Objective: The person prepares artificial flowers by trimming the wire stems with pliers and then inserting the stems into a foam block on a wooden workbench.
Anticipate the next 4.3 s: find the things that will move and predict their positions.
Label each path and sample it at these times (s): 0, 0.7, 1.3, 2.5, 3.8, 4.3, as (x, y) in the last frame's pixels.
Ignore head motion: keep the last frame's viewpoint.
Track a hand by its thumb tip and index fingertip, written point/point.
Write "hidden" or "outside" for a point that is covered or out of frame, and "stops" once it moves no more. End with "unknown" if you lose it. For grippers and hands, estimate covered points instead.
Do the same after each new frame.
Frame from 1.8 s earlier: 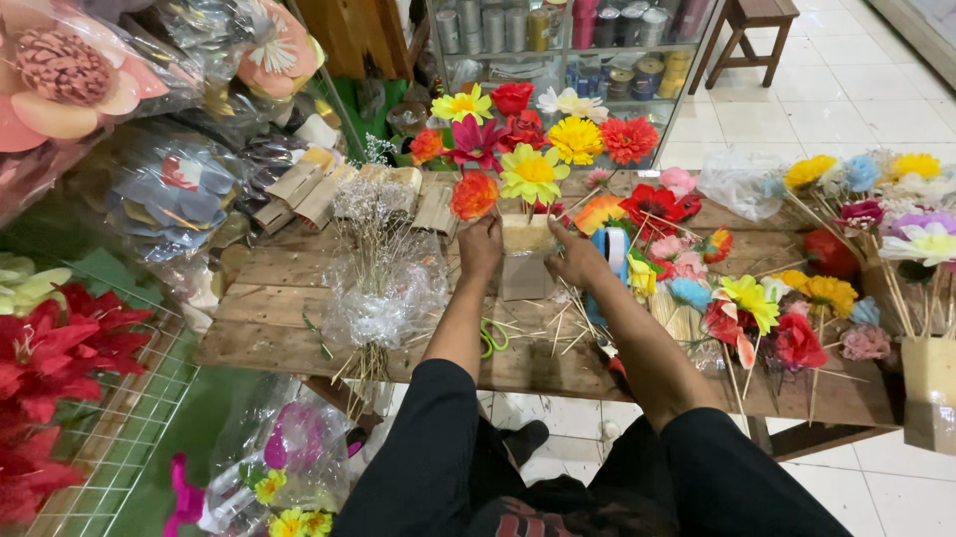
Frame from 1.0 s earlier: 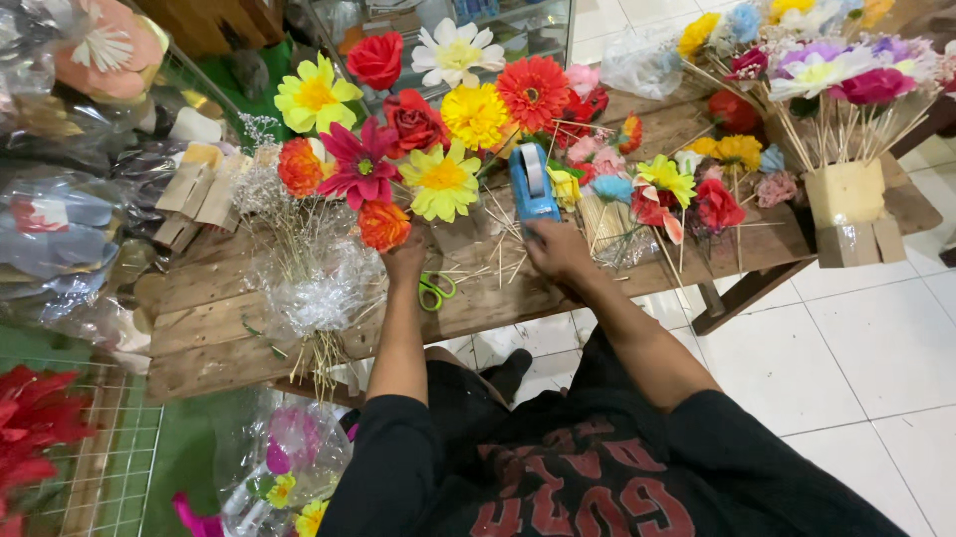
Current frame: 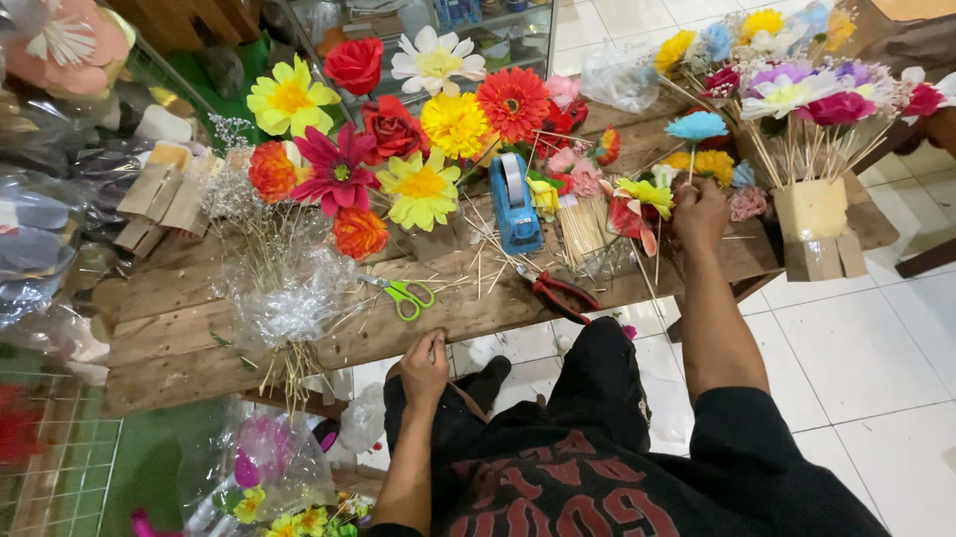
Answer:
yellow flower with wire stem: (645, 195) (651, 170) (526, 315) (687, 197) (660, 207) (660, 207)
orange flower on wooden stem: (608, 146) (608, 146) (608, 146) (608, 146) (505, 285) (375, 314)
red-handled pliers: (557, 289) (557, 289) (557, 289) (557, 289) (557, 289) (537, 293)
light blue flower: (696, 127) (687, 148) stops
left hand: (444, 335)/(446, 331) (463, 337)/(464, 332) (513, 349)/(510, 349) (474, 296)/(477, 287) (538, 352)/(542, 342) (449, 339)/(456, 342)
right hand: (690, 186)/(689, 183) (630, 212)/(634, 221) (525, 353)/(528, 347) (635, 185)/(638, 176) (552, 361)/(556, 368) (545, 322)/(558, 301)

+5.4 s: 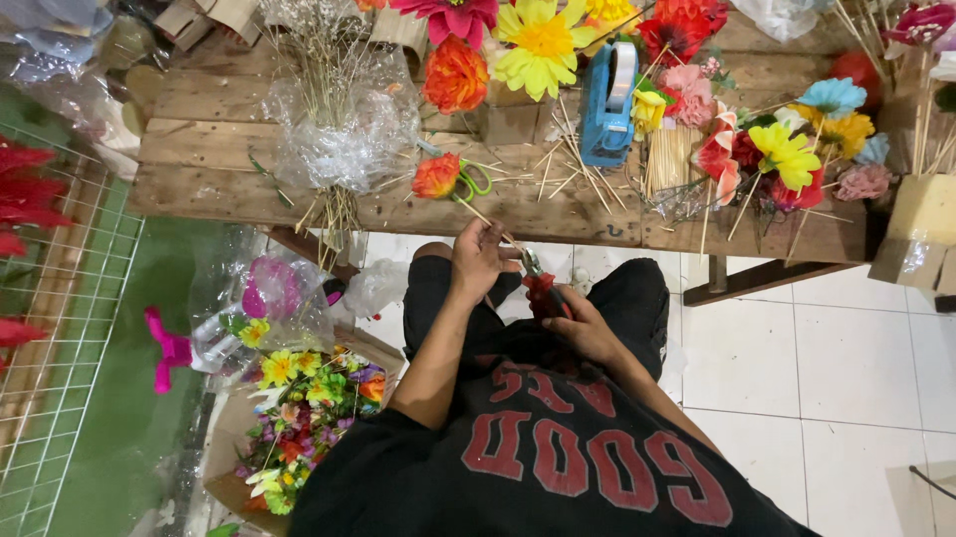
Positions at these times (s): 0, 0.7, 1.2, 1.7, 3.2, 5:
orange flower on wooden stem: (436, 176) (447, 172) (506, 179) (641, 129) (610, 56) (593, 83)
red-handled pliers: (544, 288) (552, 287) (605, 202) (614, 219) stops
left hand: (500, 227)/(508, 232) (509, 226)/(516, 233) (530, 232)/(522, 236) (546, 174)/(525, 173) (446, 64)/(460, 44) (509, 75)/(497, 69)
right hand: (540, 329)/(538, 305) (540, 321)/(545, 316) (596, 219)/(627, 207) (624, 154)/(625, 155) (570, 80)/(581, 68) (513, 92)/(550, 24)

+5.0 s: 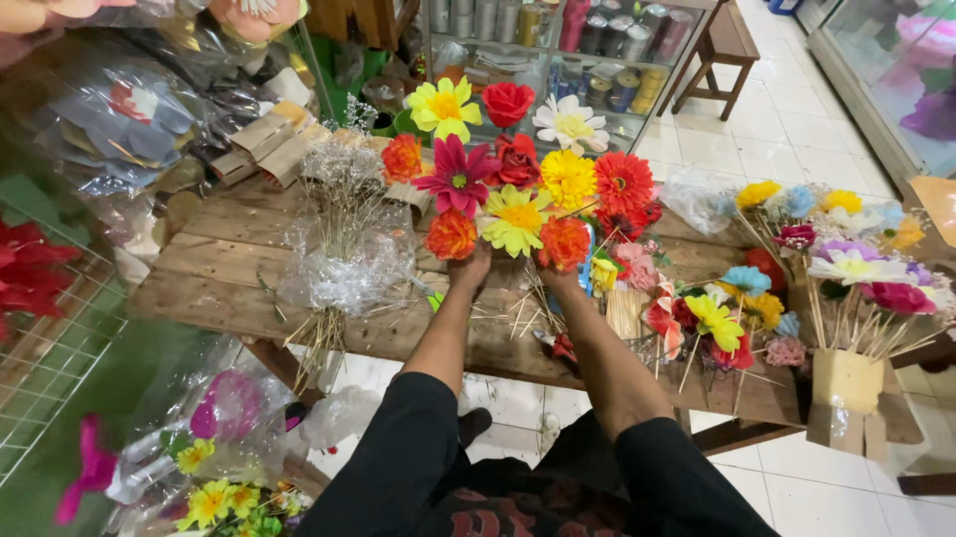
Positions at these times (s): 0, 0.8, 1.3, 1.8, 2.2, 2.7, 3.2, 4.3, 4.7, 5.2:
yellow flower with wire stem: (714, 321) (714, 321) (714, 321) (714, 321) (721, 321) (723, 314) (730, 303) (395, 272) (373, 280) (372, 273)
red-handled pliers: (560, 348) (560, 348) (560, 348) (560, 348) (560, 348) (560, 348) (560, 348) (582, 349) (580, 353) (589, 360)
left hand: (499, 230)/(490, 225) (484, 250)/(489, 233) (509, 331)/(500, 311) (457, 460)/(458, 444) (418, 449)/(409, 418) (411, 432)/(383, 448) (527, 405)/(531, 381) (474, 343)/(477, 344) (460, 344)/(463, 343) (450, 359)/(446, 346)
right hand: (502, 243)/(532, 200) (552, 301)/(557, 288) (624, 476)/(639, 502) (722, 398)/(714, 395) (696, 342)/(700, 347) (693, 331)/(705, 332) (713, 330)/(724, 314) (582, 393)/(589, 362) (587, 390)/(592, 368) (519, 339)/(517, 331)

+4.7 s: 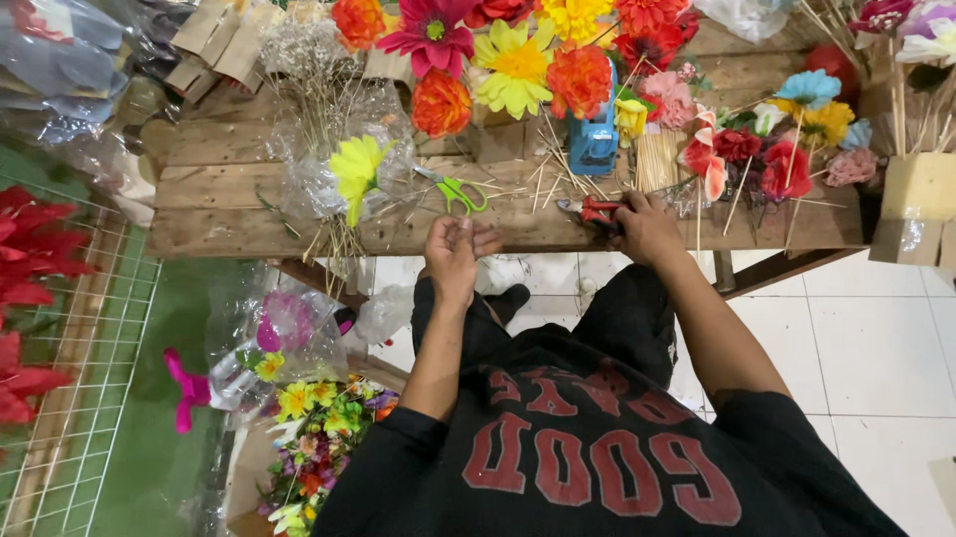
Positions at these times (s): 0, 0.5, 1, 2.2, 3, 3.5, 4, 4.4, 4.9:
yellow flower with wire stem: (356, 173) (352, 166) (363, 138) (483, 155) (587, 146) (634, 116) (681, 137) (720, 131) (667, 184)
short wooden stick: hidden hidden (482, 221) (510, 289) (527, 291) (553, 254) (562, 251) (582, 242) (574, 266)
left hand: (468, 226)/(471, 224) (461, 244)/(454, 231) (464, 243)/(460, 233) (511, 276)/(511, 269) (543, 271)/(549, 267) (557, 253)/(560, 249) (562, 268)/(568, 261) (581, 257)/(591, 253) (570, 279)/(572, 289)
right hand: (612, 250)/(616, 226) (532, 210)/(529, 202) (505, 263)/(495, 263) (589, 123)/(619, 128) (583, 253)/(582, 265) (563, 253)/(567, 264) (559, 258)/(558, 232) (578, 247)/(583, 248) (566, 283)/(572, 279)

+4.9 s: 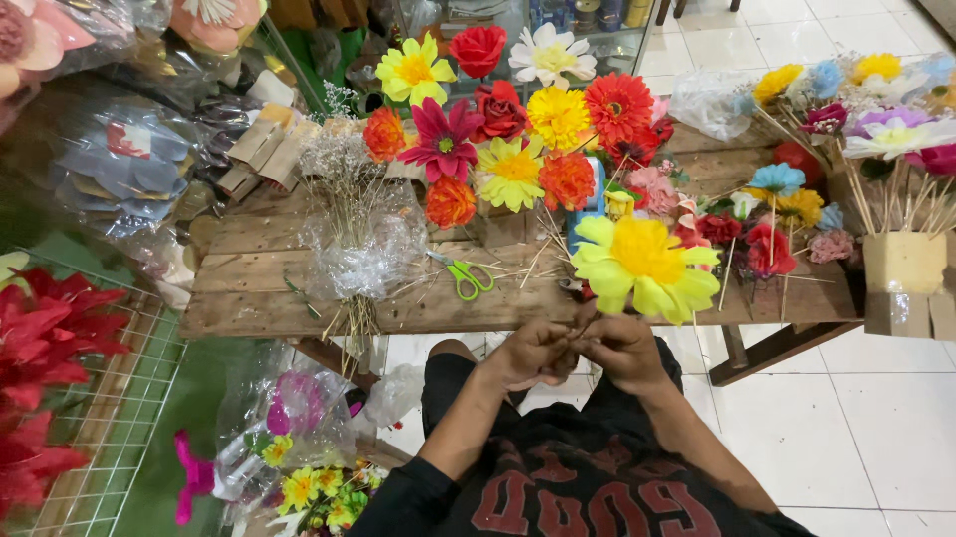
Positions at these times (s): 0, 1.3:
yellow flower with wire stem: (645, 264) (630, 280)
right hand: (569, 354)/(574, 350) (600, 223)/(601, 235)

